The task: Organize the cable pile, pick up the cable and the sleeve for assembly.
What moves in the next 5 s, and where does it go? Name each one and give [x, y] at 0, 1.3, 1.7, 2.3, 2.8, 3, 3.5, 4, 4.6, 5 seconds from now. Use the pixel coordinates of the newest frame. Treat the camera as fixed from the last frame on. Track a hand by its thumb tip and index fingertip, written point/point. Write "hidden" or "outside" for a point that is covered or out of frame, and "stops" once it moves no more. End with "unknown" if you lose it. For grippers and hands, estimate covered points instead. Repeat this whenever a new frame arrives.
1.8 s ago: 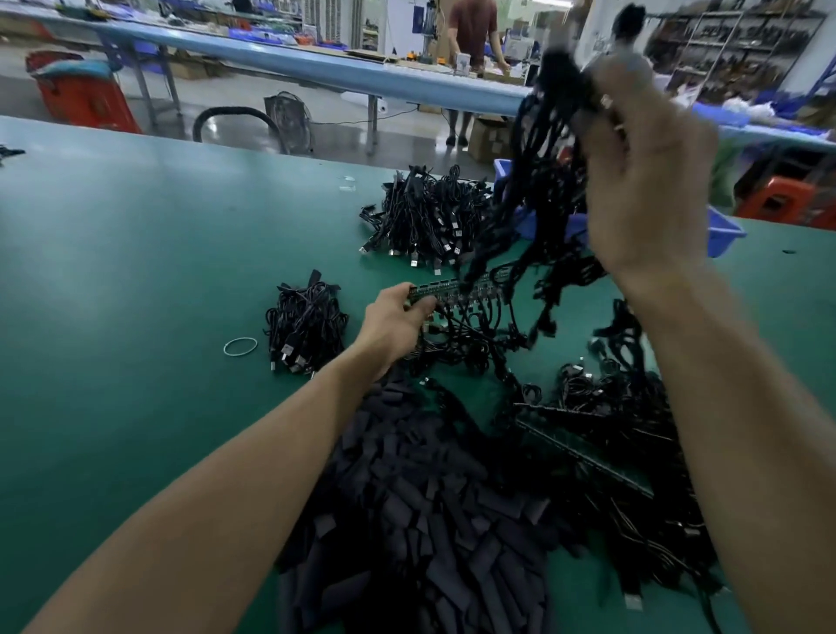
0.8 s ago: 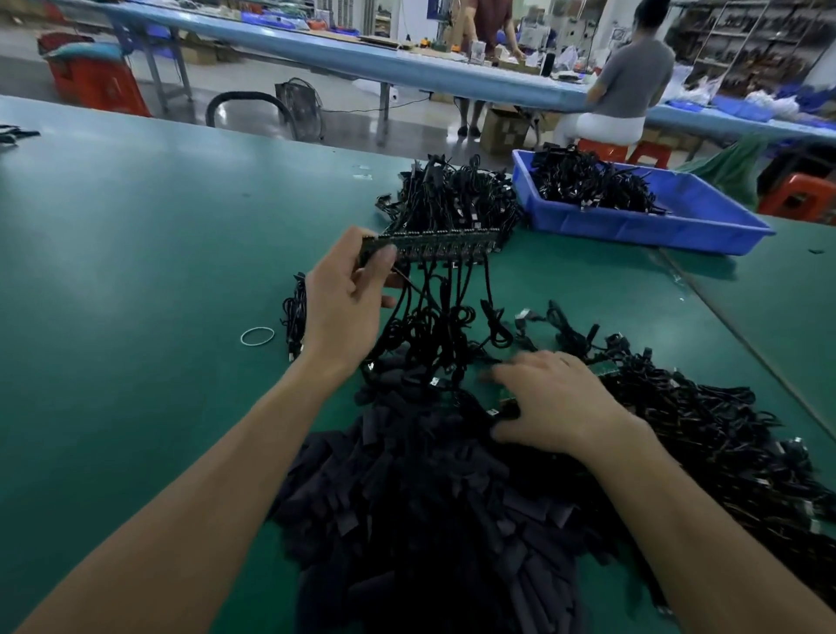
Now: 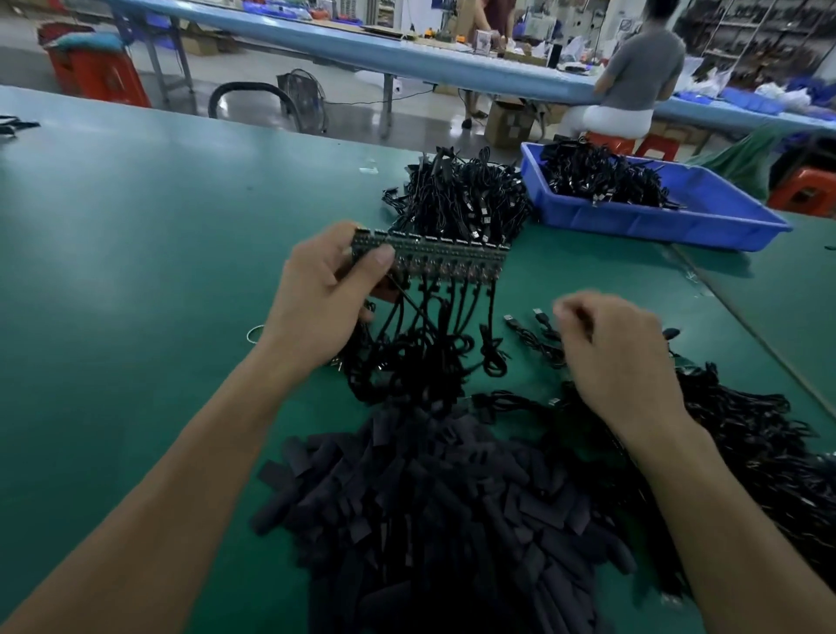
green circuit board strip with black cables: [428, 298] [428, 367] [465, 333] [560, 288] [511, 340] [497, 365] stops
coiled black USB cable: hidden [361, 363] [338, 322] [340, 311] [348, 323] [347, 325] [348, 367] [354, 376] stops
black rubber sleeve: hidden hidden hidden hidden hidden hidden [441, 358] [461, 340] [466, 341] [461, 347]
left hand: [383, 248]/[380, 264] [410, 308]/[410, 321] [332, 235]/[343, 257] [325, 235]/[349, 213] [370, 252]/[383, 249] [369, 258]/[380, 256] [386, 309]/[402, 286] [408, 329]/[418, 331] [416, 335]/[427, 337] [415, 344]/[427, 341]
right hand: [560, 303]/[553, 309] [414, 332]/[406, 332] [469, 278]/[465, 272] [553, 227]/[556, 217] [448, 400]/[463, 382] [408, 382]/[418, 375] [431, 356]/[426, 349] [444, 338]/[447, 321] [449, 338]/[455, 318] [443, 354]/[441, 335]

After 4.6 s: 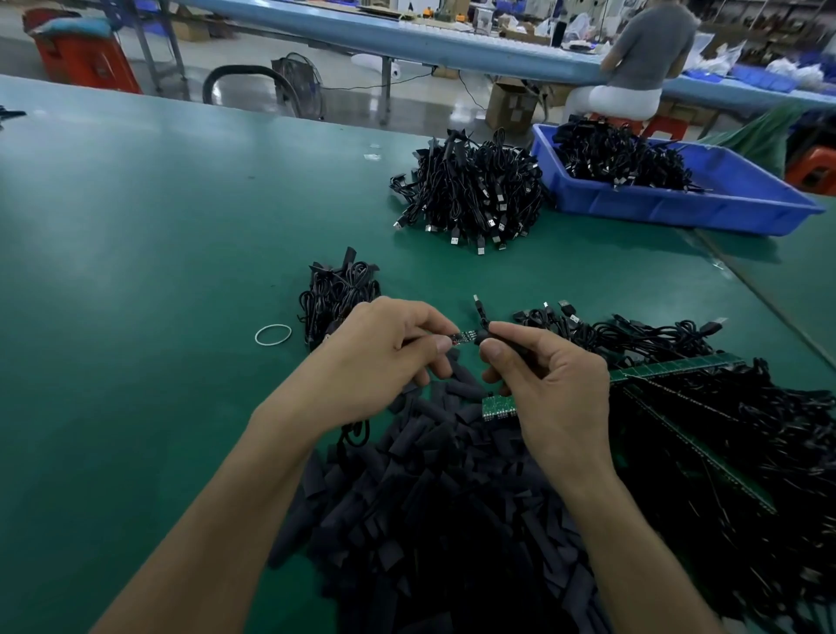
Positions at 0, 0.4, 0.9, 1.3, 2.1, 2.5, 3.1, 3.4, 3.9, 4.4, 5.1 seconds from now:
coiled black USB cable: [383, 387] [379, 391] [387, 390] [384, 392] [375, 400] [374, 403] [374, 404] [379, 402] [396, 407] [405, 406] [412, 406]
black rubber sleeve: [506, 345] [500, 352] [497, 351] [497, 353] [499, 358] [501, 359] [501, 359] [502, 356] [499, 359] [490, 329] [496, 316]
left hand: [446, 338]/[460, 340] [446, 348]/[460, 345] [458, 346]/[445, 369] [453, 347]/[441, 377] [458, 350]/[449, 372] [461, 346]/[441, 373] [463, 347]/[445, 371] [463, 339]/[444, 365] [462, 349]/[460, 373] [458, 345]/[463, 367] [474, 342]/[471, 377]
right hand: [487, 342]/[491, 319] [479, 360]/[476, 338] [485, 352]/[480, 338] [481, 357]/[480, 332] [490, 354]/[483, 342] [480, 361]/[478, 341] [482, 363]/[478, 339] [474, 362]/[477, 334] [473, 364]/[475, 332] [488, 336]/[511, 306] [479, 326]/[506, 287]

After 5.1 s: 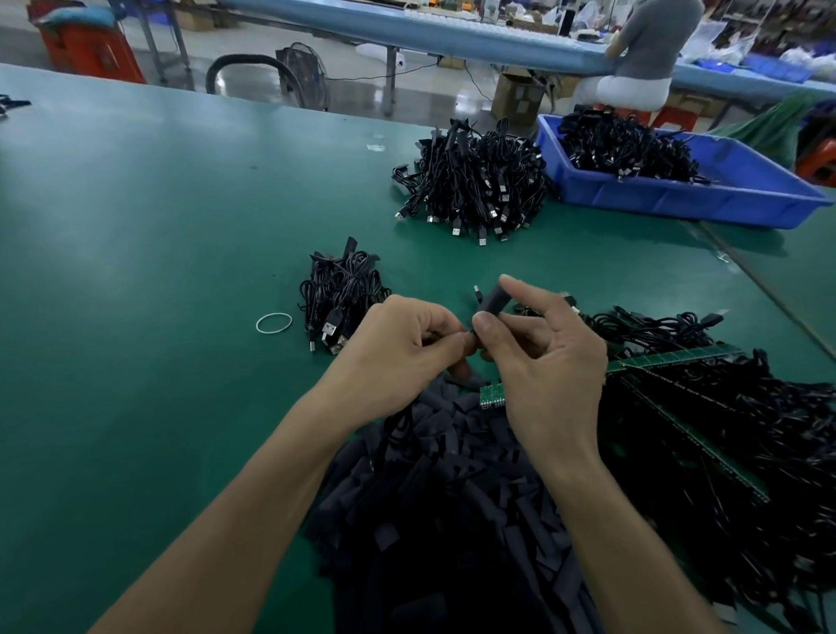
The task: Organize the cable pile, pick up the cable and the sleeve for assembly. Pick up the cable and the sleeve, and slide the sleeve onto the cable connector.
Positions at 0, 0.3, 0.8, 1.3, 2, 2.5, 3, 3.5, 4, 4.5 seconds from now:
green circuit board strip with black cables: [539, 358] [539, 358] [539, 358] [549, 346] [556, 359] [576, 341] [630, 296] [551, 335] [535, 360] [535, 360]
coiled black USB cable: [409, 392] [416, 388] [380, 305] [378, 306] [359, 294] stops
black rubber sleeve: [492, 302] [499, 292] [381, 235] [372, 241] [361, 247] [361, 247] hidden hidden hidden hidden
coiled black USB cable: hidden hidden hidden hidden [513, 359] [518, 329] [399, 295] [394, 319] [388, 347] [403, 357]
left hand: [471, 330]/[468, 364] [473, 325]/[472, 343] [398, 257]/[392, 276] [419, 284]/[403, 268] [516, 352]/[502, 347] [517, 303]/[516, 307] [387, 168]/[391, 174] [412, 248]/[430, 197] [417, 288]/[423, 285] [413, 313]/[424, 306]
right hand: [477, 314]/[504, 274] [485, 299]/[509, 269] [496, 358]/[495, 299] [514, 348]/[505, 345] [525, 342]/[519, 346] [547, 303]/[540, 300] [703, 235]/[705, 241] [506, 409]/[519, 385] [472, 376]/[460, 367] [462, 351]/[456, 346]

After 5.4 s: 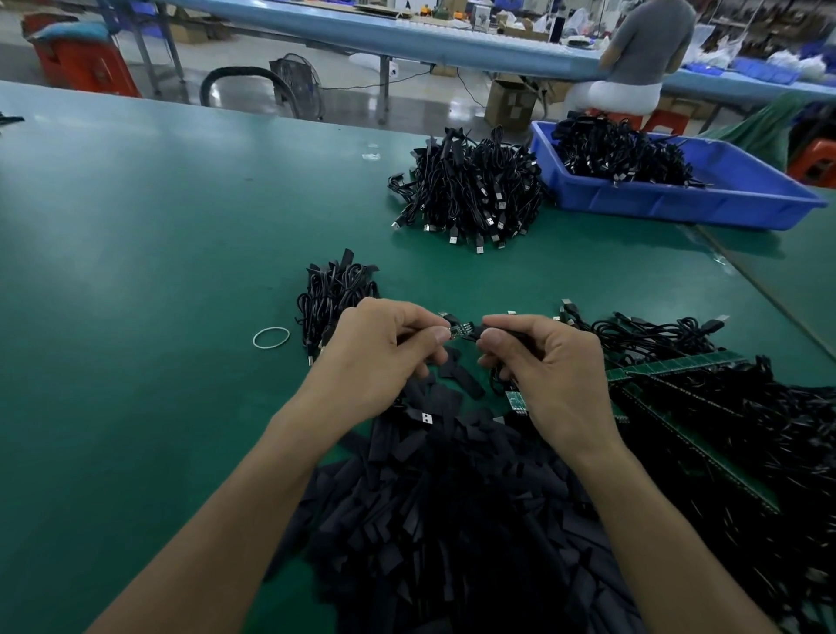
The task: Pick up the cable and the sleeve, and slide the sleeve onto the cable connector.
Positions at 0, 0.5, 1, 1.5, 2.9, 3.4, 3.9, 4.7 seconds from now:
coiled black USB cable: [413, 380] [410, 382] [409, 386] [412, 387] [411, 388] [407, 389] [410, 396] [426, 361]
black rubber sleeve: [507, 339] [503, 337] [494, 347] [494, 348] [498, 349] [493, 345] [480, 319] [530, 291]
left hand: [440, 330]/[451, 333] [443, 332]/[455, 336] [456, 340]/[439, 336] [455, 339]/[443, 361] [456, 340]/[440, 356] [454, 341]/[446, 359] [461, 341]/[465, 361] [462, 355]/[457, 368]
right hand: [482, 332]/[484, 318] [474, 337]/[481, 314] [469, 350]/[463, 330] [470, 353]/[467, 330] [475, 345]/[474, 340] [469, 346]/[470, 324] [471, 328]/[494, 289] [518, 291]/[546, 270]

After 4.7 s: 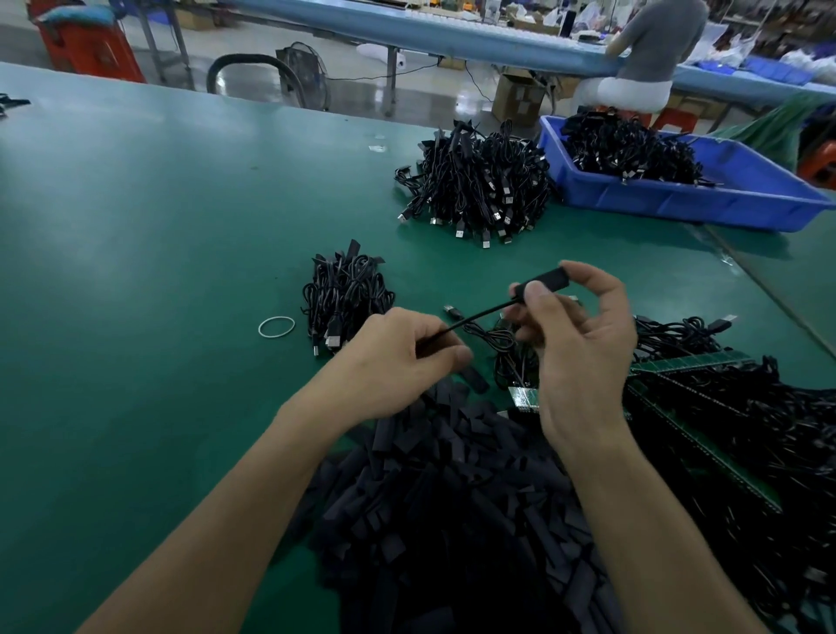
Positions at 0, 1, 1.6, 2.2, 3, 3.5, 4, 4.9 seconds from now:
green circuit board strip with black cables: [538, 366] [551, 351] [558, 368] [603, 321] [590, 337] [566, 364] stops
coiled black USB cable: [441, 350] [365, 305] [347, 292] stops
black rubber sleeve: [542, 285] [380, 263] [363, 249] [363, 249] hidden hidden hidden hidden
coiled black USB cable: hidden hidden [520, 365] [516, 292] [395, 328] [375, 370] [385, 372] [389, 373]
left hand: [470, 348]/[464, 361] [375, 280]/[366, 236] [528, 352]/[521, 352] [475, 242]/[485, 246] [416, 286]/[430, 271] [436, 331]/[437, 327] [445, 333]/[451, 337] [458, 335]/[457, 347]
right hand: [528, 285]/[557, 265] [536, 353]/[545, 349] [530, 358]/[533, 356] [616, 259]/[627, 257] [471, 368]/[495, 364] [478, 357]/[481, 355] [496, 336]/[494, 321] [486, 338]/[489, 321]

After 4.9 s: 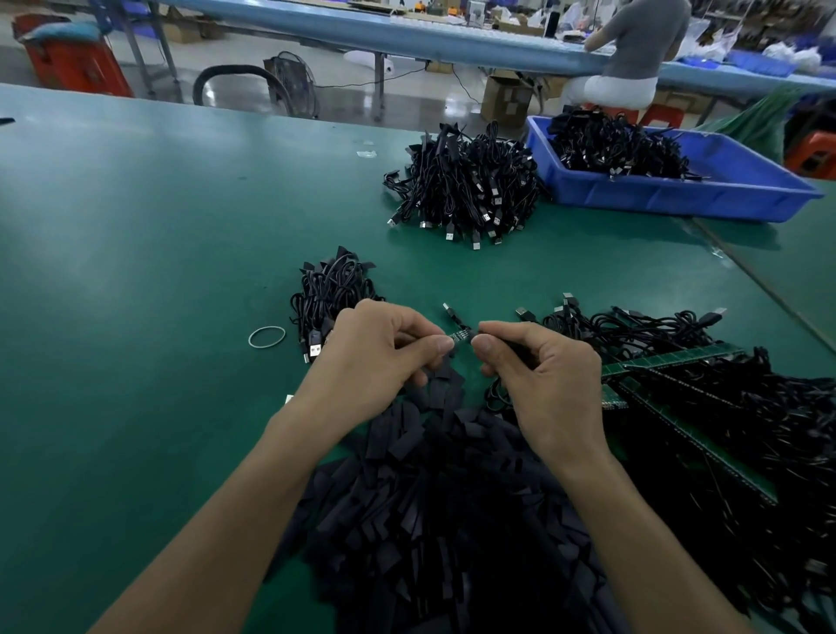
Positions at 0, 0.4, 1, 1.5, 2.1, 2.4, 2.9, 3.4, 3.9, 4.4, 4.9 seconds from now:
coiled black USB cable: [379, 379] [380, 380] [388, 385] [388, 379] [386, 380] [388, 383] [402, 385] [412, 383] [440, 365] [343, 312] [328, 313]
black rubber sleeve: [509, 345] [506, 344] [499, 357] [507, 347] [498, 347] [495, 349] [486, 326] [479, 318] [521, 290] [343, 221] [347, 256]
left hand: [446, 338]/[447, 350] [449, 342]/[450, 350] [457, 359]/[458, 355] [455, 345]/[448, 360] [452, 344]/[445, 360] [449, 351]/[449, 367] [458, 343]/[458, 362] [460, 337]/[463, 355] [453, 347]/[461, 349] [353, 263]/[356, 279] [488, 300]/[469, 299]
right hand: [475, 340]/[477, 323] [472, 339]/[474, 321] [472, 361]/[465, 342] [480, 343]/[479, 331] [474, 342]/[472, 330] [469, 346]/[467, 329] [484, 324]/[506, 294] [478, 323]/[501, 284] [523, 293]/[539, 268] [531, 421]/[510, 389] [515, 350]/[524, 347]

